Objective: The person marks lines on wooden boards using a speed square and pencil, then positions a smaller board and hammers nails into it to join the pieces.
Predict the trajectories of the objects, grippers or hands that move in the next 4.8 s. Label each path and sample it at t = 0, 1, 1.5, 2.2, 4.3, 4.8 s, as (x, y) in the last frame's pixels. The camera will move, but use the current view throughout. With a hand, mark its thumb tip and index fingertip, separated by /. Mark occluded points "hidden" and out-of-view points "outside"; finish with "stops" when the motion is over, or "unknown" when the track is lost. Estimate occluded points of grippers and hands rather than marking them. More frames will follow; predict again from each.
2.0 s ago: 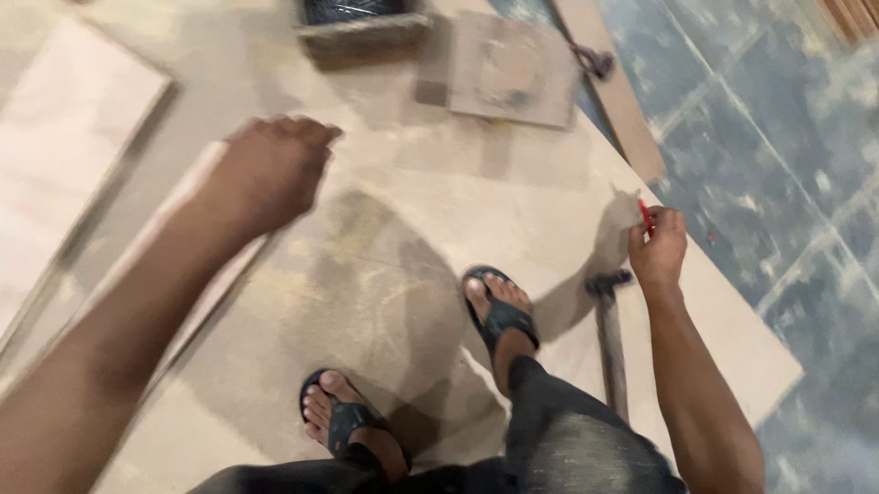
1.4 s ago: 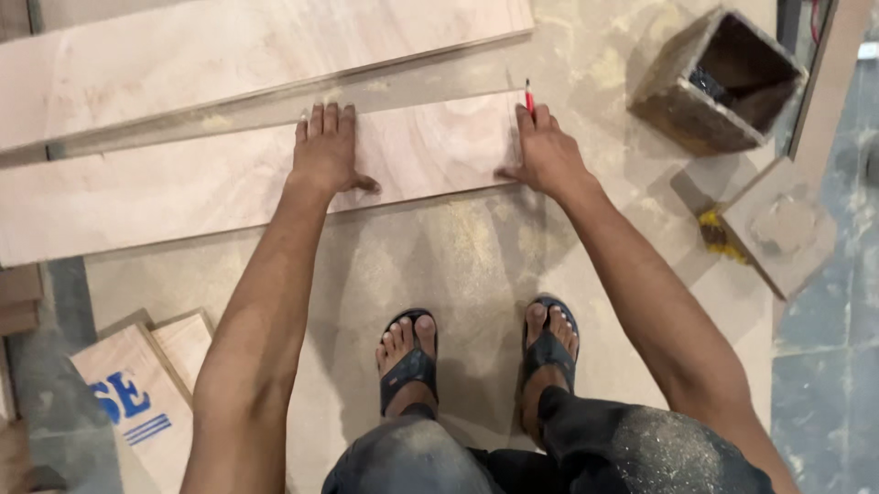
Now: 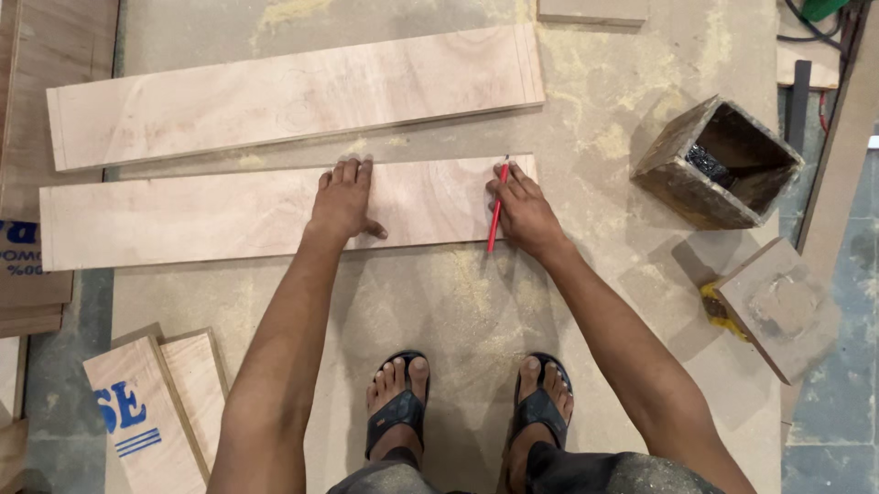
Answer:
long narrow plywood board: (286, 213) (273, 220) (279, 238) (339, 216) (291, 213) (291, 213)
red pencil: (497, 206) (512, 184) (566, 201) (625, 206) hidden (596, 214)
dark metal try square: hidden hidden hidden hidden (857, 213) (528, 232)
left hand: (383, 241)/(365, 158) (382, 242)/(358, 164) (363, 239)/(348, 193) (428, 209)/(446, 148) (631, 226)/(610, 175) (457, 220)/(443, 181)
right hand: (495, 203)/(492, 184) (493, 205)/(513, 156) (527, 208)/(544, 189) (580, 212)/(616, 181) (869, 117)/(861, 106) (547, 197)/(513, 205)

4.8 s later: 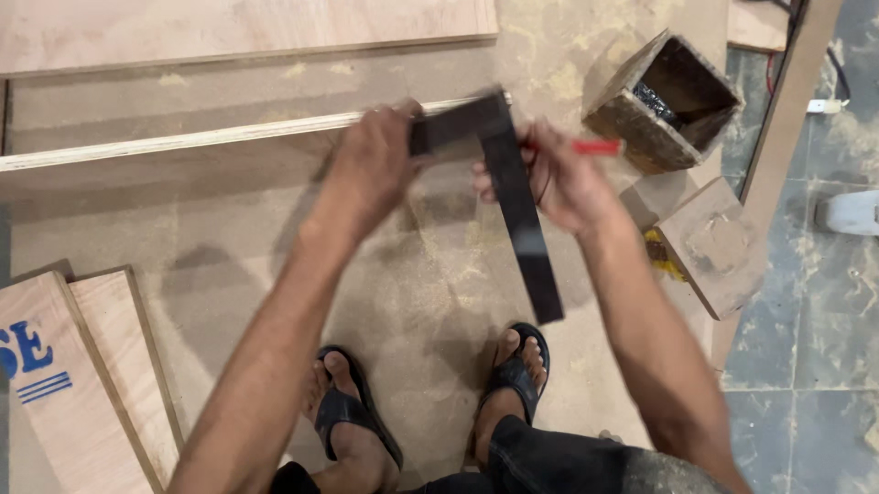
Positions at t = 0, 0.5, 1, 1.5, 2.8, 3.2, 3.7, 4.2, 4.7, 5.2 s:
long narrow plywood board: (227, 145) (269, 147) (284, 149) (281, 152) (285, 151) (272, 148) stops
red pencil: (584, 147) (509, 221) (550, 185) (531, 166) (532, 158) (533, 163) (528, 161) (527, 158) (528, 159) (532, 174)
dark metal try square: (505, 172) (473, 146) (480, 157) (475, 159) (476, 158) stops
left hand: (427, 159)/(410, 114) (434, 145)/(420, 81) (434, 130)/(424, 89) (432, 133)/(418, 99) (432, 132)/(417, 97) (429, 127)/(416, 93) stops
right hand: (531, 127)/(492, 139) (493, 195)/(477, 192) (535, 165)/(534, 144) (523, 161)/(518, 130) (521, 150)/(513, 125) (523, 157)/(514, 130) (519, 156)/(512, 128) (518, 151)/(509, 122) (519, 155)/(513, 126) (524, 168)/(518, 145)

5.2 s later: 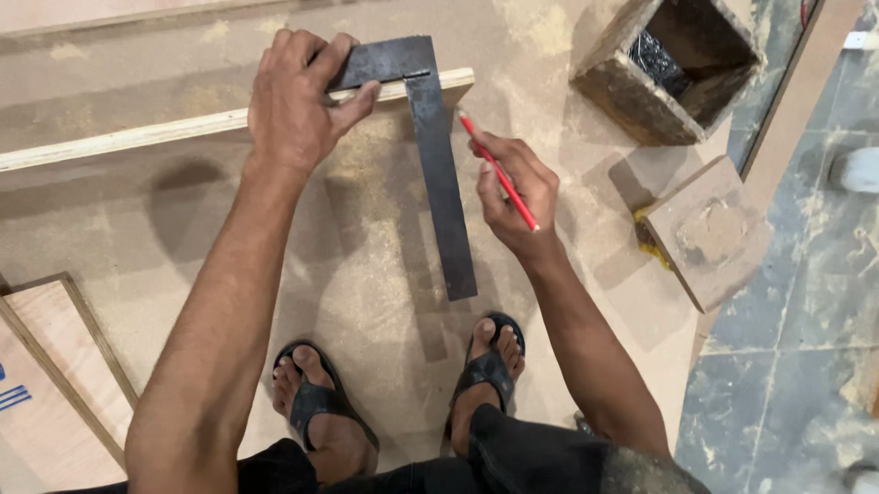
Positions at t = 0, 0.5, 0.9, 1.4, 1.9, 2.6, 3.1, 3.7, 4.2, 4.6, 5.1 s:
long narrow plywood board: (176, 132) (175, 135) (174, 137) (176, 134) (177, 137) (176, 137) (177, 135) (178, 137) (167, 135) (178, 143) (203, 172)
red pencil: (497, 170) (516, 162) (506, 155) (498, 151) (505, 148) (499, 159) (500, 147) (496, 154) (491, 175) (474, 226) (594, 231)
dark metal try square: (431, 129) (438, 128) (440, 130) (439, 129) (439, 130) (436, 131) (438, 129) (439, 131) (436, 132) (426, 134) (596, 120)
left hand: (377, 95)/(350, 49) (370, 92)/(362, 44) (372, 95)/(360, 49) (373, 94)/(358, 46) (372, 94)/(358, 50) (369, 93)/(356, 48) (370, 94)/(358, 50) (370, 98)/(357, 52) (366, 94)/(350, 50) (377, 102)/(327, 65) (337, 142)/(295, 121)
right hand: (488, 161)/(480, 133) (506, 154)/(502, 119) (500, 147)/(493, 113) (491, 143)/(482, 111) (496, 138)/(484, 111) (492, 153)/(479, 120) (486, 136)/(485, 107) (483, 146)/(480, 121) (477, 157)/(475, 140) (445, 199)/(432, 208) (578, 192)/(565, 206)

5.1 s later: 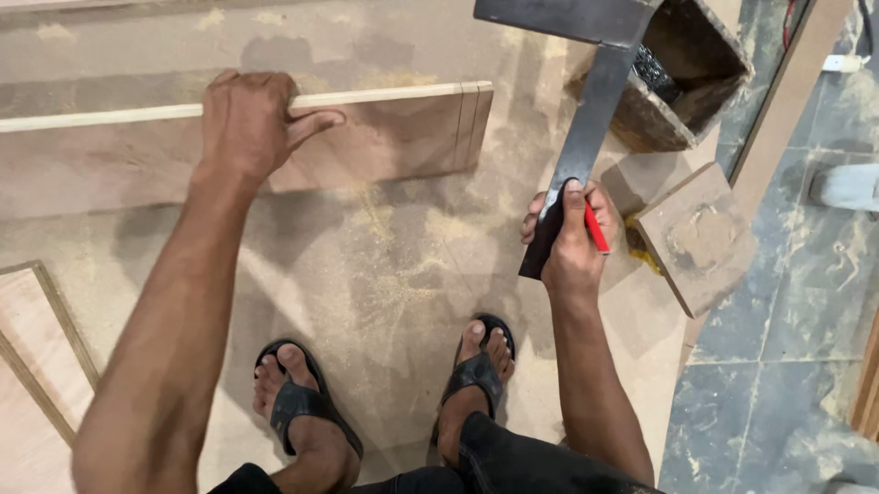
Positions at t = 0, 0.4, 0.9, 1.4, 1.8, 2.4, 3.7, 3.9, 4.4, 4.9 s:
long narrow plywood board: (185, 154) (192, 173) (164, 89) (151, 62) (110, 24) outside (78, 3) (80, 3) (84, 9) (91, 8)
red pencil: (592, 224) (579, 230) (566, 211) (501, 192) (770, 33) outside (538, 79) stops
dark metal try square: (597, 110) (575, 112) (540, 96) (461, 86) (459, 67) (464, 95) (461, 67) (461, 69) (460, 75) (464, 81)
left hand: (329, 127)/(285, 104) (377, 224)/(358, 106) (341, 95)/(336, 67) (385, 78)/outside (366, 49)/outside (340, 41)/outside (390, 61)/outside (391, 61)/(362, 2) (392, 67)/(363, 6) (393, 71)/(365, 14)
right hand: (577, 183)/(563, 198) (557, 194)/(545, 209) (537, 180)/(526, 193) (472, 162)/(461, 186) (735, 6)/(668, 10) outside (520, 76)/(509, 19) (520, 79)/(509, 19) (518, 75)/(508, 13) (516, 78)/(508, 12)

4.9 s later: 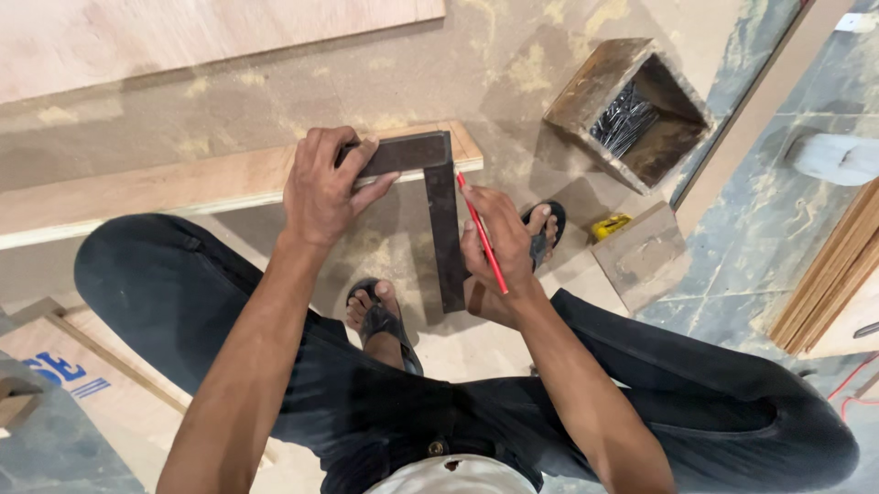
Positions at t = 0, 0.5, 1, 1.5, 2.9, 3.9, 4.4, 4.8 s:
red pencil: (482, 232) (481, 228) (487, 231) (484, 233) (499, 231) (501, 231) (504, 231) (507, 224)
right hand: (472, 217)/(468, 187) (473, 218)/(465, 186) (477, 217)/(470, 190) (475, 224)/(467, 190) (488, 218)/(481, 188) (491, 216)/(481, 188) (486, 212)/(482, 193) (483, 200)/(485, 181)

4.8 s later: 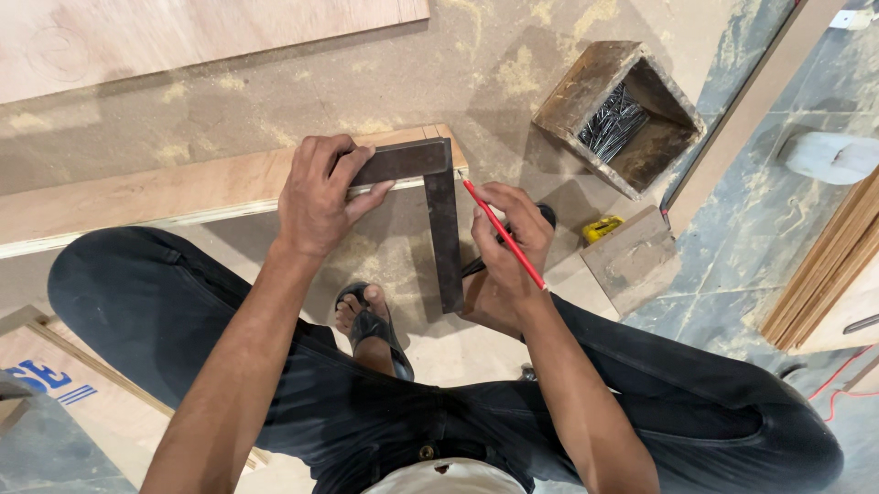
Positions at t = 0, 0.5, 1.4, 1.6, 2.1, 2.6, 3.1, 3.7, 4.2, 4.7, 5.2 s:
long narrow plywood board: (187, 192) (187, 192) (190, 190) (193, 196) (193, 196) (193, 193) (192, 195) (192, 195) (192, 193) (193, 189) (176, 210)
red pencil: (503, 233) (500, 237) (486, 243) (510, 227) (502, 234) (494, 235) (486, 240) (501, 245) (488, 241) (490, 241) (482, 279)
left hand: (386, 188)/(368, 153) (388, 190)/(368, 154) (390, 190)/(369, 155) (388, 192)/(368, 157) (388, 192)/(368, 157) (388, 194)/(368, 157) (388, 193)/(368, 156) (385, 192)/(355, 156) (383, 190)/(355, 153) (383, 190)/(359, 150) (363, 202)/(321, 117)
right hand: (479, 208)/(481, 189) (474, 211)/(476, 194) (464, 223)/(459, 200) (486, 202)/(486, 180) (478, 208)/(480, 188) (472, 205)/(474, 187) (467, 212)/(469, 194) (480, 217)/(481, 198) (465, 216)/(468, 194) (472, 214)/(474, 192) (458, 238)/(448, 242)

